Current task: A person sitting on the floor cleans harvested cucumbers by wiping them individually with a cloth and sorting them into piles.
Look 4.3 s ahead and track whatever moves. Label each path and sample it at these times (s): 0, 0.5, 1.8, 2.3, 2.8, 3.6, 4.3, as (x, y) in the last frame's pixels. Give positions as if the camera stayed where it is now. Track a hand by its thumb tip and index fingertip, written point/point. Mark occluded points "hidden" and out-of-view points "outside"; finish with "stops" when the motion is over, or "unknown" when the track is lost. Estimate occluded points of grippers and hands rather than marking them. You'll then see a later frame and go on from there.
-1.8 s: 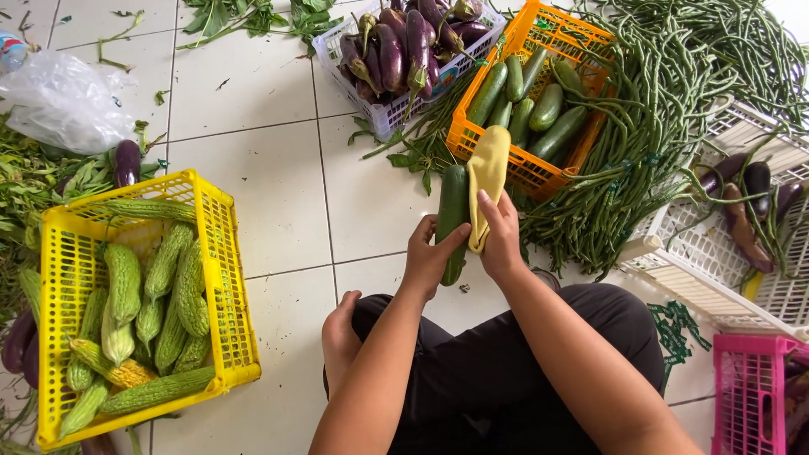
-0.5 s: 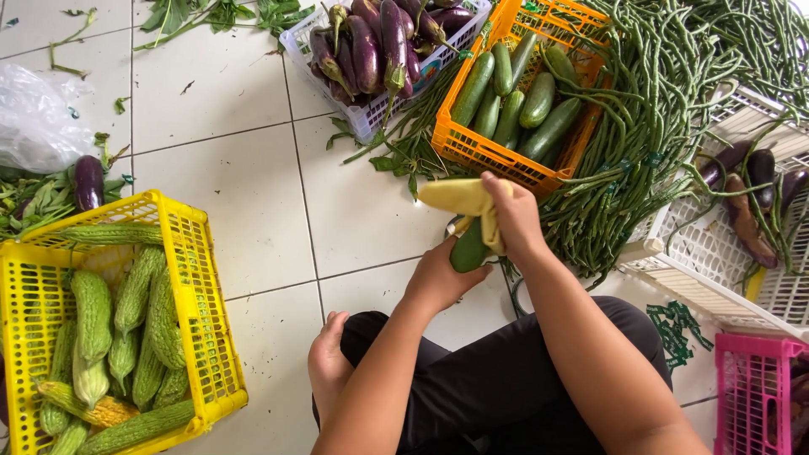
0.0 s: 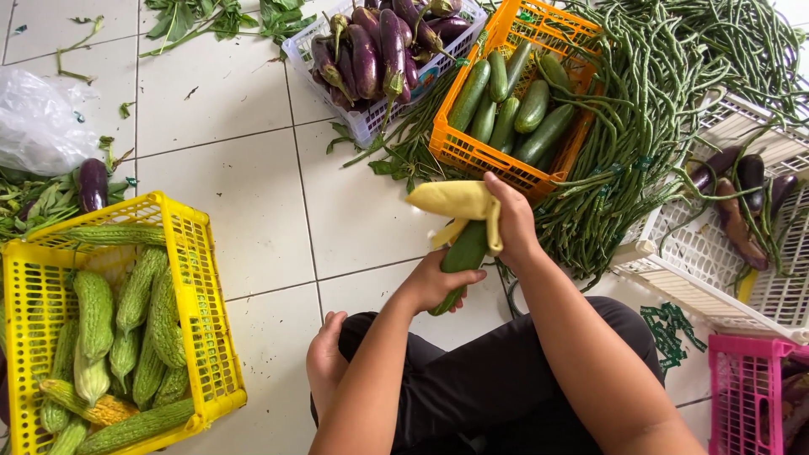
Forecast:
yellow cloth: (460, 202) (473, 196) (421, 215) (484, 214) (511, 183) (510, 192) (508, 202)
green cucumber: (461, 262) (472, 259) (392, 205) (447, 228) (484, 229) (479, 236) (471, 226)
left hand: (477, 279)/(468, 278) (487, 279)/(480, 280) (409, 210)/(389, 195) (443, 244)/(425, 233) (487, 262)/(469, 252) (494, 257)/(467, 267) (478, 249)/(445, 229)
right hand: (489, 176)/(483, 202) (507, 178)/(488, 194) (426, 251)/(431, 207) (497, 190)/(490, 202) (532, 175)/(522, 186) (523, 179)/(514, 190) (519, 175)/(513, 183)

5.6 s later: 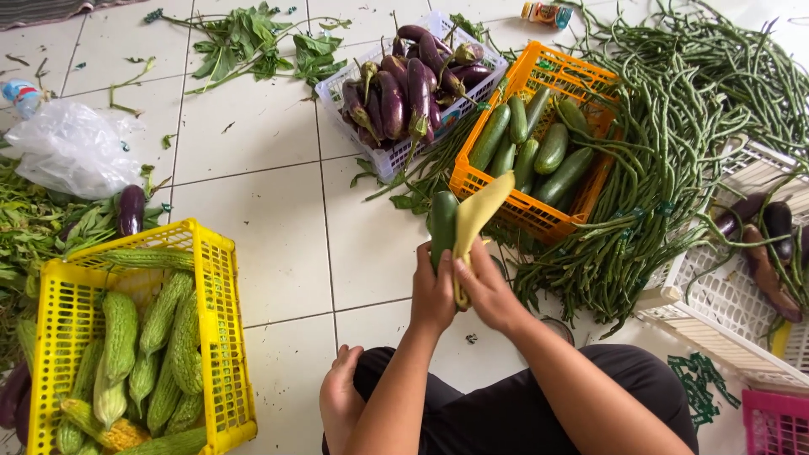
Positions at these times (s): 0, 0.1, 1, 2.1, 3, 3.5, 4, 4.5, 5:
yellow cloth: (477, 217) (455, 219) (504, 239) (501, 222) (501, 219) (451, 239) (461, 242) (501, 236) (527, 238)
green cucumber: (444, 231) (435, 229) (487, 276) (488, 272) (486, 281) (413, 217) (405, 221) (454, 244) (500, 284)
left hand: (446, 253)/(445, 243) (440, 253)/(437, 240) (494, 307)/(477, 270) (503, 295)/(490, 291) (482, 294)/(492, 283) (400, 237)/(420, 218) (436, 242)/(391, 214) (463, 261)/(430, 228) (490, 304)/(469, 317)
right hand: (458, 263)/(456, 227) (449, 269)/(450, 227) (511, 215)/(506, 232) (512, 207)/(506, 219) (533, 215)/(522, 220) (441, 264)/(430, 244) (454, 240)/(455, 231) (513, 210)/(509, 225) (555, 229)/(521, 224)

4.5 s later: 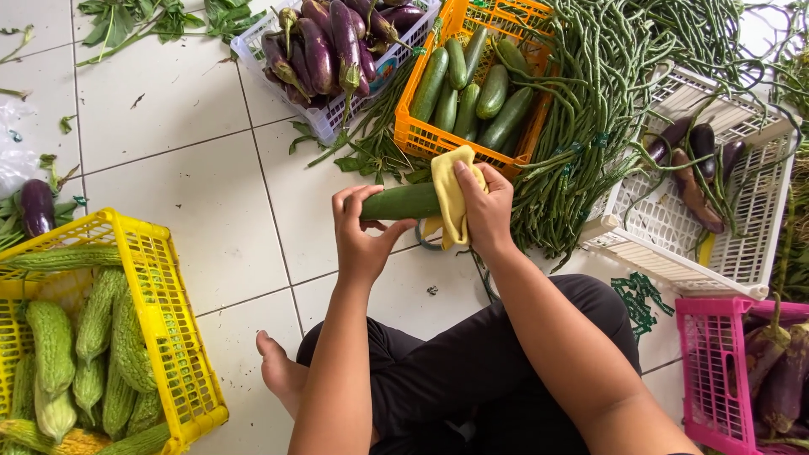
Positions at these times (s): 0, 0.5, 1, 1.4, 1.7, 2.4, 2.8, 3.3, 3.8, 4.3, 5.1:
yellow cloth: (451, 190) (475, 189) (465, 179) (460, 186) (461, 174) (452, 174) (454, 174) (454, 181) (422, 198) (414, 227) (477, 190)
green cucumber: (404, 202) (453, 237) (433, 222) (430, 218) (440, 224) (437, 223) (441, 223) (429, 223) (378, 210) (402, 237) (449, 247)
left hand: (416, 219)/(379, 189) (446, 258)/(426, 274) (438, 247)/(420, 250) (441, 240)/(420, 254) (431, 241)/(417, 261) (435, 261)/(424, 258) (432, 267)/(422, 267) (435, 257)/(419, 223) (368, 195)/(358, 215) (383, 199)/(393, 214) (450, 250)/(450, 271)
right hand: (460, 161)/(457, 178) (502, 176)/(469, 175) (462, 161)/(471, 171) (458, 155)/(461, 164) (467, 152)/(457, 155) (460, 157)/(459, 164) (463, 161)/(458, 163) (447, 159)/(455, 163) (409, 199)/(422, 204) (392, 225)/(402, 229) (489, 161)/(482, 163)

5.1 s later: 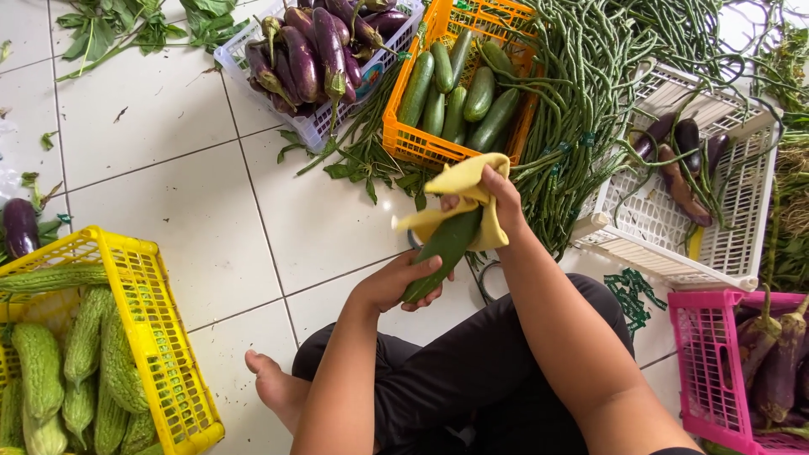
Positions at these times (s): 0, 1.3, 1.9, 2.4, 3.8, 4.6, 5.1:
yellow cloth: (468, 193) (420, 167) (435, 181) (433, 177) (455, 165) (411, 216) (427, 228)
green cucumber: (442, 250) (417, 233) (393, 215) (426, 227) (437, 226) (427, 162) (376, 202)
left hand: (443, 254)/(444, 275) (422, 229)/(432, 220) (409, 221)/(365, 193) (439, 237)/(430, 203) (423, 226)/(424, 250) (412, 222)/(403, 211) (366, 203)/(333, 198)
right hand: (479, 164)/(471, 166) (430, 187)/(434, 143) (425, 178)/(429, 200) (438, 174)/(431, 192) (458, 156)/(455, 176) (431, 174)/(424, 161) (432, 185)/(430, 208)

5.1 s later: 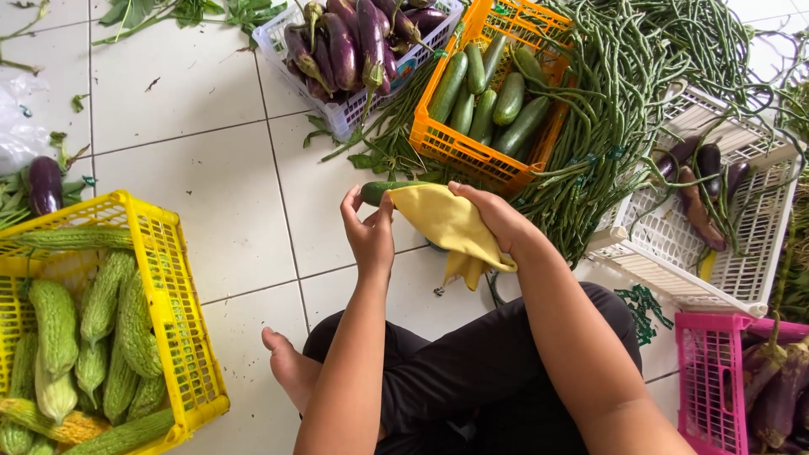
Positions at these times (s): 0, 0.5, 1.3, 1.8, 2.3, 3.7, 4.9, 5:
yellow cloth: (449, 225) (462, 216) (588, 362) outside outside (539, 278) (493, 275) (502, 280)
green cucumber: (394, 195) (510, 82) stops
green cucumber: hidden hidden hidden outside outside (523, 322) (411, 251) (405, 255)
left hand: (391, 195)/(356, 187) (412, 203)/(405, 200) (603, 376)/(588, 345) outside outside (534, 315)/(514, 285) (432, 258)/(404, 229) (429, 257)/(401, 229)
right hand: (458, 183)/(453, 205) (464, 168)/(462, 162) (713, 357)/(706, 346) outside outside (562, 252)/(551, 273) (519, 236)/(514, 247) (526, 236)/(519, 247)

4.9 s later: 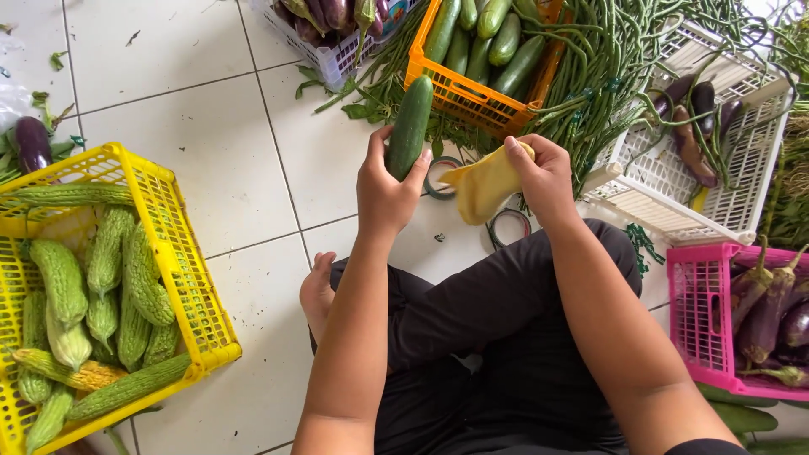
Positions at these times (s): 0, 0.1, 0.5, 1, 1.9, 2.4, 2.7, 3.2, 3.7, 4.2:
yellow cloth: (487, 181) (496, 182) (491, 137) (488, 142) (520, 93) (475, 127) (489, 151) (488, 143) (481, 126) (480, 115)
green cucumber: (410, 126) (404, 127) (378, 143) (416, 189) (439, 135) (466, 158) (488, 173) (493, 181) (490, 157) (475, 158)
left hand: (428, 154)/(399, 132) (426, 152)/(397, 130) (404, 166)/(374, 135) (445, 204)/(445, 153) (442, 168)/(426, 139) (473, 180)/(456, 152) (491, 200)/(484, 196) (503, 186)/(493, 198) (500, 182)/(483, 188) (483, 157)/(471, 148)
right hand: (511, 139)/(506, 152) (518, 135)/(512, 147) (554, 105)/(561, 107) (515, 22)/(522, 3) (519, 112)/(565, 75) (495, 111)/(487, 106) (516, 125)/(511, 127) (498, 122)/(506, 120) (499, 111)/(498, 111) (496, 115)/(497, 95)

